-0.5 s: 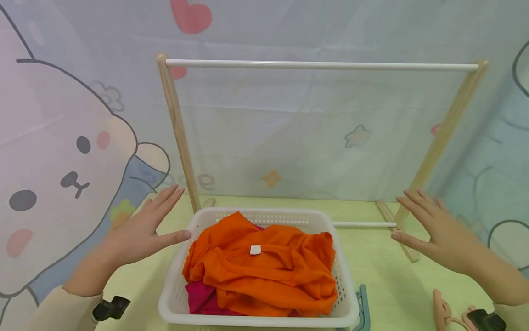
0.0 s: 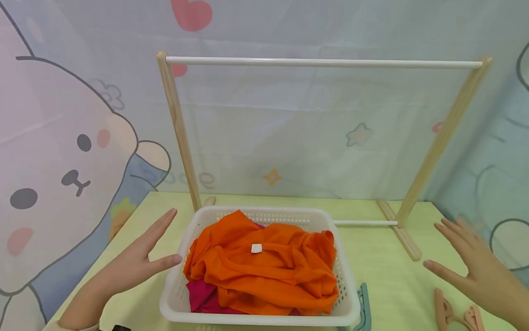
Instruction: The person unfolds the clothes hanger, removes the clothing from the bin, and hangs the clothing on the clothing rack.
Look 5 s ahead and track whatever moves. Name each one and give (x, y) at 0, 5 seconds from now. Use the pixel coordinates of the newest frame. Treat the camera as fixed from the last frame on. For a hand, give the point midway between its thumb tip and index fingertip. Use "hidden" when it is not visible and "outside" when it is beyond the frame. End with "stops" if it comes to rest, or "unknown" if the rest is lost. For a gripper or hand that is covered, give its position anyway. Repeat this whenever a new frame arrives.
pink folding clothes hanger: (456, 318) (440, 288)
left hand: (183, 229) (181, 253)
right hand: (419, 236) (440, 259)

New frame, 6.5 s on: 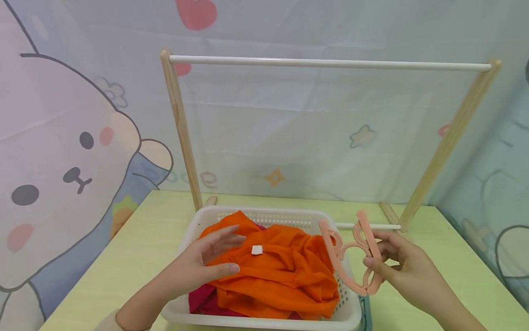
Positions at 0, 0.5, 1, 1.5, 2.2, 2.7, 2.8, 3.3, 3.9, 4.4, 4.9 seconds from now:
pink folding clothes hanger: (355, 267) (324, 277) (308, 282) (301, 287) (298, 293) (299, 295) (300, 296) (303, 310) (295, 303) (286, 285) (275, 267)
left hand: (241, 241) (265, 248) (277, 249) (285, 263) (285, 269) (285, 271) (286, 272) (288, 282) (277, 271) (263, 255) (250, 242)
right hand: (354, 241) (325, 246) (308, 249) (299, 253) (297, 257) (296, 258) (296, 256) (299, 245) (313, 235) (323, 230) (326, 232)

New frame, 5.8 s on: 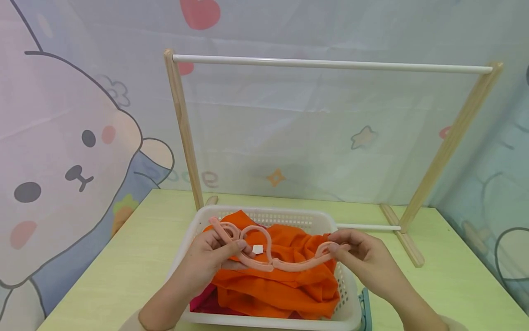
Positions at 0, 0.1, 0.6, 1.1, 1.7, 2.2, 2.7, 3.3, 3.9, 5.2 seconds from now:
pink folding clothes hanger: (272, 264) (272, 266) (274, 273) (274, 272) (275, 268) (276, 266) (273, 263) (270, 258) (266, 252) (266, 246)
left hand: (247, 238) (247, 240) (252, 245) (254, 243) (253, 241) (253, 239) (250, 239) (244, 234) (238, 229) (238, 226)
right hand: (322, 239) (321, 241) (311, 253) (307, 265) (310, 260) (317, 241) (333, 227) (343, 220) (348, 219) (358, 215)

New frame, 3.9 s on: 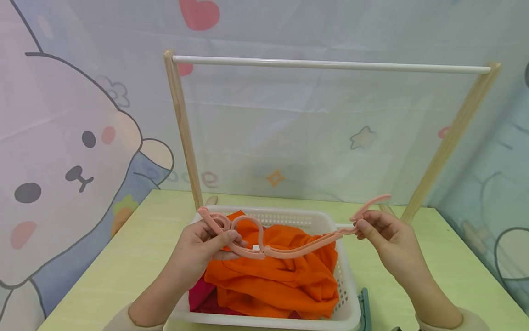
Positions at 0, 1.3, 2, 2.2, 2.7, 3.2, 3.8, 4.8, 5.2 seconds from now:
pink folding clothes hanger: (265, 252) (266, 246) (289, 260) (294, 262) (297, 265) (297, 266) (298, 265) (303, 241) (307, 233)
left hand: (237, 229) (238, 226) (264, 235) (269, 237) (275, 241) (275, 242) (277, 239) (269, 224) (268, 222)
right hand: (347, 219) (357, 215) (323, 212) (311, 219) (292, 239) (290, 260) (290, 262) (298, 239) (303, 230)

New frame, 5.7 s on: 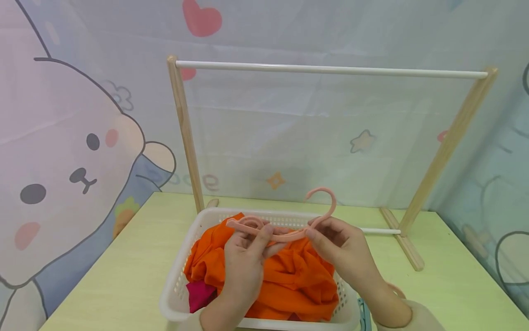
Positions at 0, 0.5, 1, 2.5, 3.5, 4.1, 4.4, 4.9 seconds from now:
pink folding clothes hanger: (308, 229) (308, 225) (309, 227) (316, 244) (315, 246) (320, 241) (323, 238) (328, 232)
left hand: (267, 223) (268, 221) (269, 222) (276, 253) (275, 256) (268, 236) (261, 229) (250, 220)
right hand: (303, 226) (302, 221) (303, 223) (310, 239) (307, 244) (311, 238) (315, 235) (321, 229)

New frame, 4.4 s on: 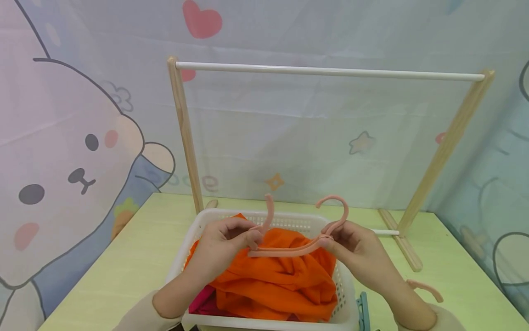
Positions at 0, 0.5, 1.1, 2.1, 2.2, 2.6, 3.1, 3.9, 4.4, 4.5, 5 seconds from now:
pink folding clothes hanger: (322, 238) (327, 232) (331, 226) (334, 222) (334, 222) (335, 222) (344, 220) (348, 223) stops
left hand: (260, 229) (250, 221) (243, 216) (240, 208) (240, 207) (241, 207) (233, 216) (220, 238) (219, 252) (219, 254) (216, 249)
right hand: (314, 235) (320, 229) (324, 222) (325, 218) (325, 218) (327, 219) (335, 218) (340, 222) (342, 224) stops

